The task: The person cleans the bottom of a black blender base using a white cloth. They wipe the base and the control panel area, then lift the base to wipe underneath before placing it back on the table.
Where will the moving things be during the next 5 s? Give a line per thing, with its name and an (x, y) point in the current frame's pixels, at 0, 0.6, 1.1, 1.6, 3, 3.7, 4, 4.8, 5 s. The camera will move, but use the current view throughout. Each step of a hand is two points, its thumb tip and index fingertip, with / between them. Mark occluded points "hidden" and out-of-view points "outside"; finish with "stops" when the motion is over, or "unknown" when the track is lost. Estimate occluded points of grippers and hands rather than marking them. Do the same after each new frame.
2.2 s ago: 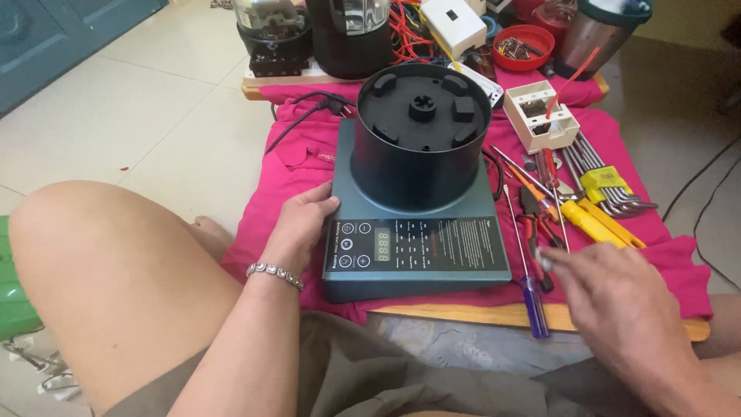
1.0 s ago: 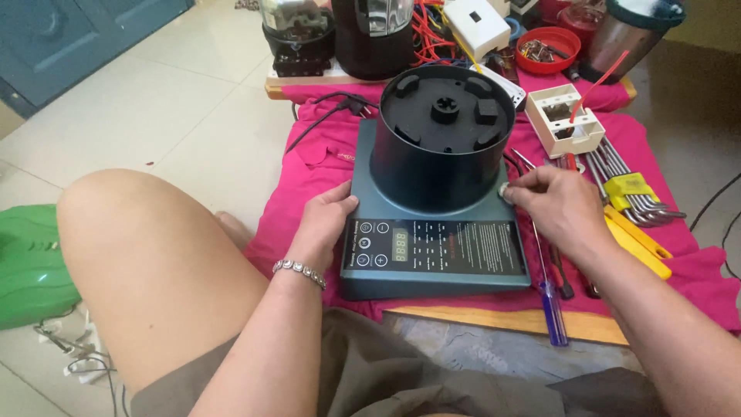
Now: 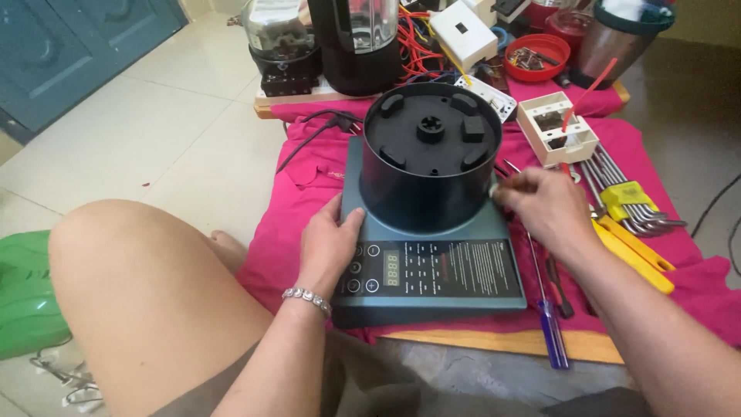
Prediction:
small white cloth wad: (493, 190) hidden hidden hidden (364, 144) (346, 139) (355, 142) (364, 137) hidden
left hand: (361, 212)/(344, 196) (347, 178)/(358, 162) (349, 151)/(356, 134) (357, 145)/(345, 135) (350, 142)/(338, 140) (353, 143)/(340, 142) (353, 143)/(342, 141) (349, 143)/(339, 139) (349, 140)/(348, 127)
right hand: (499, 198)/(502, 189) (489, 163)/(481, 160) (460, 125)/(459, 125) (401, 135)/(389, 140) (367, 149)/(356, 144) (377, 132)/(349, 141) (384, 132)/(355, 145) (381, 127)/(366, 143) (462, 140)/(457, 138)

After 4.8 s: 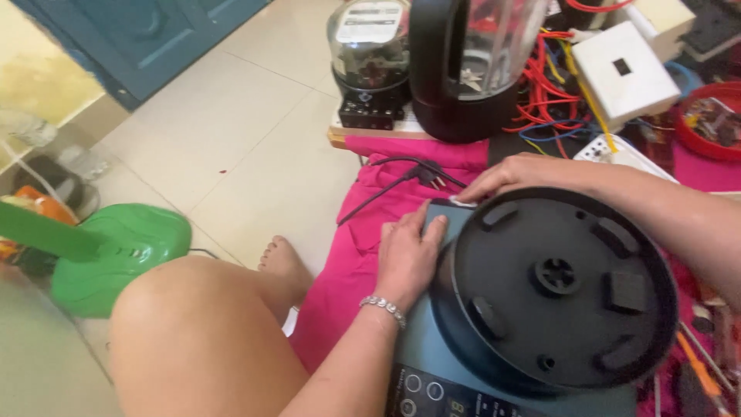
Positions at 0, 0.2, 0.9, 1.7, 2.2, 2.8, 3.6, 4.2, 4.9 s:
left hand: (442, 222)/(429, 204) (442, 221)/(444, 197) (448, 218)/(451, 197) (452, 218)/(456, 196) (450, 218)/(454, 194) (449, 217)/(453, 197) (439, 267)/(438, 228) stops
right hand: (487, 197)/(461, 206) (600, 233)/(591, 226) (629, 225)/(603, 222) (551, 208)/(537, 209) (542, 201)/(533, 207) (626, 247)/(611, 216) (623, 221)/(633, 219) (636, 237)/(627, 226) (640, 222)/(624, 218)

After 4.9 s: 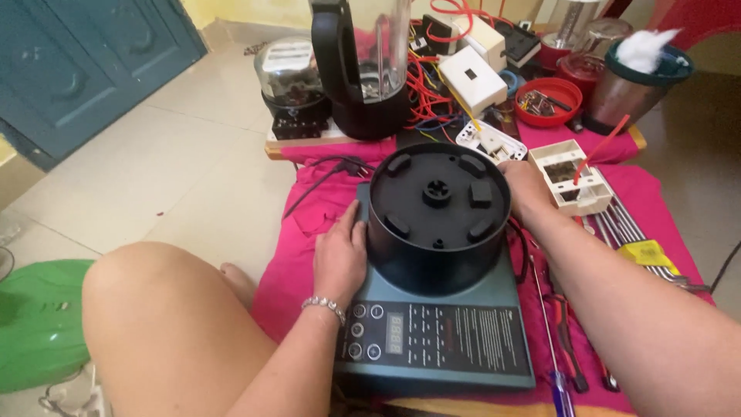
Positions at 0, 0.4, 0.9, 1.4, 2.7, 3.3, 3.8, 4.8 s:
black and teal blender base: (435, 266) (435, 266) (435, 266) (435, 266) (435, 266) (444, 263) (445, 257) (418, 232)
small white cloth wad: hidden hidden (501, 269) (457, 302) (567, 273) hidden hidden hidden
left hand: (363, 225)/(360, 200) (363, 225)/(363, 202) (368, 229)/(376, 210) (422, 247)/(363, 189) (356, 209)/(340, 210) (370, 221)/(357, 240) (360, 212)/(361, 233) (380, 289)/(359, 305)
right hand: (495, 177)/(487, 179) (507, 229)/(503, 222) (501, 281)/(499, 271) (467, 312)/(468, 305) (559, 247)/(555, 246) (519, 258)/(517, 266) (522, 235)/(519, 238) (518, 220)/(508, 224)

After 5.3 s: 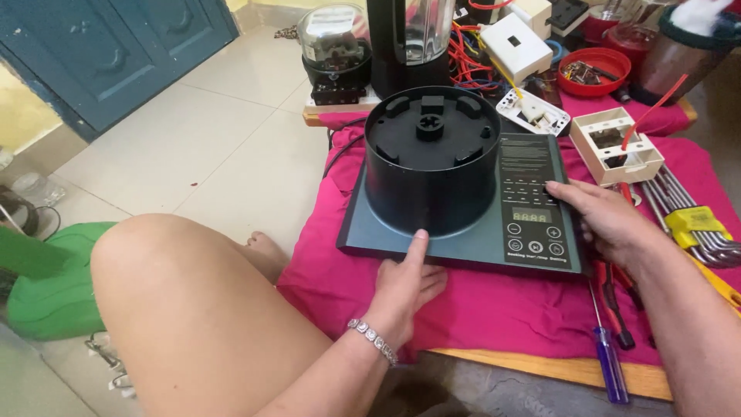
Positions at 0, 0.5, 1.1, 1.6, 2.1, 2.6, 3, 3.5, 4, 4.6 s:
left hand: (420, 234)/(419, 266) (384, 235)/(375, 272) (355, 201)/(356, 207) (358, 198)/(360, 213) (357, 195)/(355, 208) (365, 194)/(360, 205) (363, 193)/(362, 208) (362, 190)/(365, 209) (363, 191)/(366, 210) (367, 166)/(360, 188)
right hand: (552, 187)/(545, 196) (550, 195)/(556, 204) (554, 198)/(552, 211) (562, 201)/(564, 211) (554, 206)/(558, 219) (554, 206)/(570, 215) (554, 208)/(573, 216) (556, 212)/(576, 219) (557, 213)/(579, 219) (610, 127)/(608, 136)

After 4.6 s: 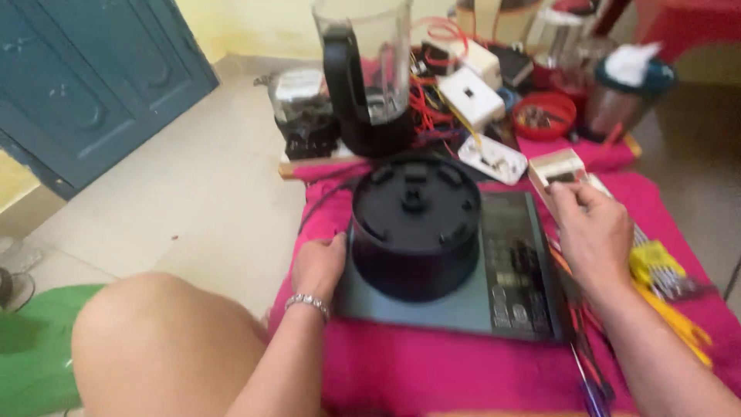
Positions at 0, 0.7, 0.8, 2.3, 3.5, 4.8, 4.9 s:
black and teal blender base: (440, 249) (443, 268) stops
power strip with red cord: (431, 58) (431, 58) hidden (421, 65) (449, 131) (514, 150) (509, 160)
left hand: (341, 234)/(336, 253) (350, 190)/(348, 204) (349, 189)/(346, 202) (355, 194)/(354, 203) (363, 146)/(366, 137) (446, 49)/(462, 49) (454, 50)/(469, 52)
right hand: (559, 189)/(561, 194) (477, 72)/(480, 67) (478, 67)/(487, 62) (425, 84)/(442, 83) (489, 93)/(501, 107) (539, 100)/(537, 119) (528, 99)/(520, 115)

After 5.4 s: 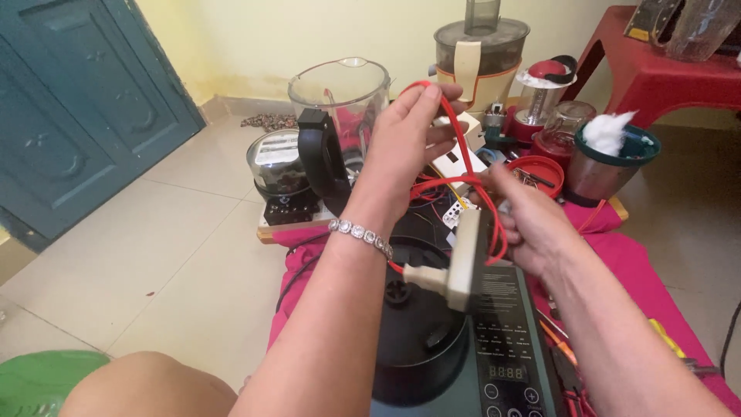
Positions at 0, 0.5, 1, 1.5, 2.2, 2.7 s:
small white cloth wad: (505, 208) (503, 180) (501, 139) hidden hidden hidden
power strip with red cord: (468, 257) (421, 234) (377, 219) (464, 229) (418, 195) (390, 205)
left hand: (429, 88)/(453, 88) (268, 45)/(318, 38) (228, 68)/(276, 42) (384, 10)/(455, 12) (408, 30)/(433, 53) (410, 96)/(411, 88)
right hand: (496, 167)/(479, 180) (496, 110)/(505, 119) (499, 94)/(489, 81) (519, 113)/(500, 107) (487, 144)/(478, 135) (482, 85)/(466, 67)

